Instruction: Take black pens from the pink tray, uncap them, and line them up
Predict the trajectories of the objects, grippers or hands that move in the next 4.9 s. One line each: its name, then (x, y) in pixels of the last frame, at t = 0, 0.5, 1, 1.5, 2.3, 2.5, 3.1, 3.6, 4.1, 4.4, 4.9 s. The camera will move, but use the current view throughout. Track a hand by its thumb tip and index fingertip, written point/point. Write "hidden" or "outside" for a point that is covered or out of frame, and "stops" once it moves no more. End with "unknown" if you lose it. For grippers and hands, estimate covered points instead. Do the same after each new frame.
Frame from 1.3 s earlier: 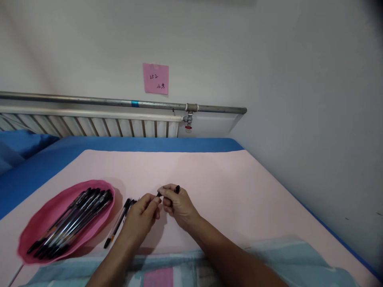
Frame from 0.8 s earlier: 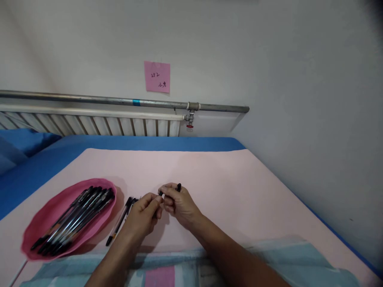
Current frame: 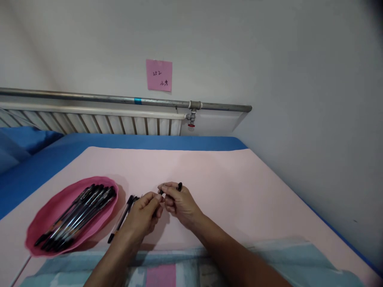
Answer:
clear pen barrel with black ends: (155, 204) (151, 216) (151, 217) (151, 216) (153, 218) (153, 218) (152, 219) (155, 227) (154, 225) (156, 219) (152, 223)
black and clear pen cap: (179, 187) (180, 186) (180, 186) (180, 186) (186, 182) (189, 181) (195, 175) (180, 186) (180, 185) (181, 184) (170, 194)
thin black ink refill: hidden hidden hidden hidden (165, 191) (168, 191) (176, 190) (162, 208) (161, 207) (164, 206) (159, 219)
left hand: (163, 194)/(160, 206) (163, 193)/(161, 203) (162, 193)/(161, 202) (163, 193)/(162, 202) (164, 195)/(165, 204) (165, 197)/(165, 206) (162, 199)/(161, 207) (167, 205)/(162, 210) (166, 202)/(161, 210) (165, 199)/(161, 209) (156, 202)/(158, 204)
right hand: (161, 187)/(163, 189) (162, 187)/(161, 187) (162, 186)/(161, 189) (162, 186)/(161, 189) (171, 178)/(170, 180) (173, 176)/(174, 178) (182, 173)/(184, 175) (165, 186)/(167, 187) (166, 185)/(168, 188) (168, 184)/(168, 186) (161, 198)/(162, 199)

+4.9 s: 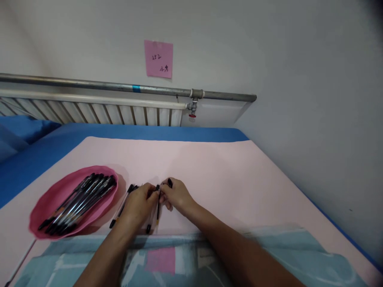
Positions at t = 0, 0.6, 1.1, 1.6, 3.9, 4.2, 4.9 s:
black and clear pen cap: (170, 183) (165, 195) (161, 202) (159, 208) (153, 203) stops
thin black ink refill: (159, 206) (157, 207) (153, 208) stops
left hand: (156, 190)/(158, 192) (142, 185)/(144, 187) (144, 185)/(144, 189) (146, 186)/(146, 190) (125, 193)/(128, 197) (128, 212)/(132, 206) (123, 217)/(123, 210)
right hand: (160, 187)/(161, 188) (158, 203)/(159, 204) (158, 212)/(158, 213) (153, 217)/(160, 222) (157, 199)/(153, 203) (157, 200)/(153, 203) (156, 201)/(151, 200)

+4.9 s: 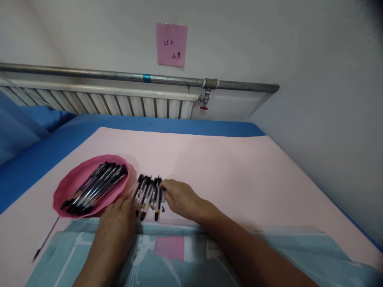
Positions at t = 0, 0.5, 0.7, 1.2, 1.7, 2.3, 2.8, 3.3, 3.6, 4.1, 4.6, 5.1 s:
clear pen barrel with black ends: hidden hidden hidden hidden hidden (95, 177) (192, 181) (187, 179) (187, 182) stops
black and clear pen cap: hidden hidden hidden hidden hidden (106, 165) (208, 174) (203, 171) (207, 171) stops
left hand: (134, 205)/(134, 198) (157, 216)/(154, 211) (157, 214)/(153, 212) (149, 213)/(147, 215) (86, 191)/(89, 190) (103, 176)/(101, 182) (204, 179)/(199, 187) (196, 173)/(193, 180) (197, 177)/(194, 183) stops
right hand: (166, 192)/(161, 191) (166, 192)/(162, 191) (166, 191)/(162, 192) (165, 190)/(162, 192) (169, 185)/(163, 186) (174, 184)/(170, 184) (211, 159)/(204, 167) (200, 163)/(200, 168) (197, 164)/(200, 171) (195, 165)/(198, 170) stops

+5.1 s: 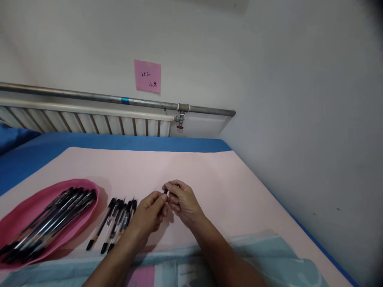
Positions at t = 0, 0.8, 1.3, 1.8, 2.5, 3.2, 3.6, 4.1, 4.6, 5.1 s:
clear pen barrel with black ends: (159, 203) (156, 214) (156, 211) (157, 210) (146, 208) (145, 225) (143, 226) (143, 226) (143, 226) (138, 225)
black and clear pen cap: (177, 187) (173, 195) hidden hidden (203, 177) (167, 193) (161, 197) (153, 217) (150, 222) (146, 233)
thin black ink refill: hidden hidden hidden (168, 188) (181, 181) (151, 219) (152, 223) (148, 230) (144, 227) (140, 225)
left hand: (168, 194)/(165, 203) (167, 193)/(164, 202) (167, 194)/(166, 201) (167, 196)/(166, 203) (156, 202)/(151, 212) (152, 204)/(146, 215) (141, 198)/(136, 206) (135, 195)/(131, 203) stops
right hand: (166, 184)/(169, 187) (166, 185)/(165, 187) (167, 184)/(170, 185) (176, 179)/(179, 181) (191, 172)/(196, 173) (157, 196)/(160, 193) (153, 200)/(153, 199) (149, 220)/(146, 222) (146, 225)/(144, 229) (142, 241)/(137, 244)

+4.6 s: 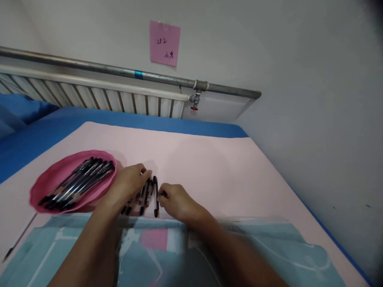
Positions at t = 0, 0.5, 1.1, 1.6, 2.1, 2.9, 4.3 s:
black and clear pen cap: (164, 194) (160, 203) (164, 198) (164, 187) (160, 188) stops
left hand: (150, 170)/(146, 175) (150, 170)/(146, 175) (150, 171)/(147, 177) (151, 172)/(147, 178) (151, 172)/(147, 178) (144, 167)/(139, 172) (100, 164)/(99, 169)
right hand: (161, 196)/(158, 199) (157, 208)/(152, 210) (160, 203)/(157, 204) (166, 193)/(161, 188) (164, 191)/(162, 190) (165, 188)/(161, 190) (171, 182)/(166, 184)

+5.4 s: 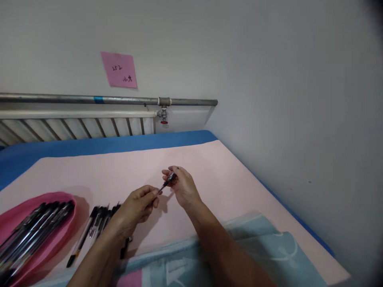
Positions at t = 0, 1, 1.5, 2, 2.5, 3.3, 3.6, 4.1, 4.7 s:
clear pen barrel with black ends: (153, 199) (144, 204) (143, 210) (143, 207) (143, 206) (141, 210) (142, 209) (142, 210) (139, 211)
black and clear pen cap: (171, 179) (159, 192) (159, 192) (160, 195) (160, 196) (160, 194) (163, 191) (162, 195) (183, 178)
thin black ink refill: hidden hidden hidden hidden hidden hidden (153, 186) (152, 187) (168, 181)
left hand: (160, 190)/(158, 197) (154, 189)/(152, 197) (153, 189)/(153, 197) (153, 188)/(153, 197) (153, 188)/(153, 197) (151, 189)/(151, 197) (152, 190)/(153, 197) (151, 191)/(152, 198) (151, 197)/(149, 206)
right hand: (172, 166)/(170, 168) (152, 181)/(153, 184) (151, 182)/(153, 183) (150, 181)/(152, 184) (149, 182)/(152, 185) (150, 182)/(152, 183) (156, 178)/(156, 180) (153, 184)/(156, 181) (174, 168)/(178, 166)

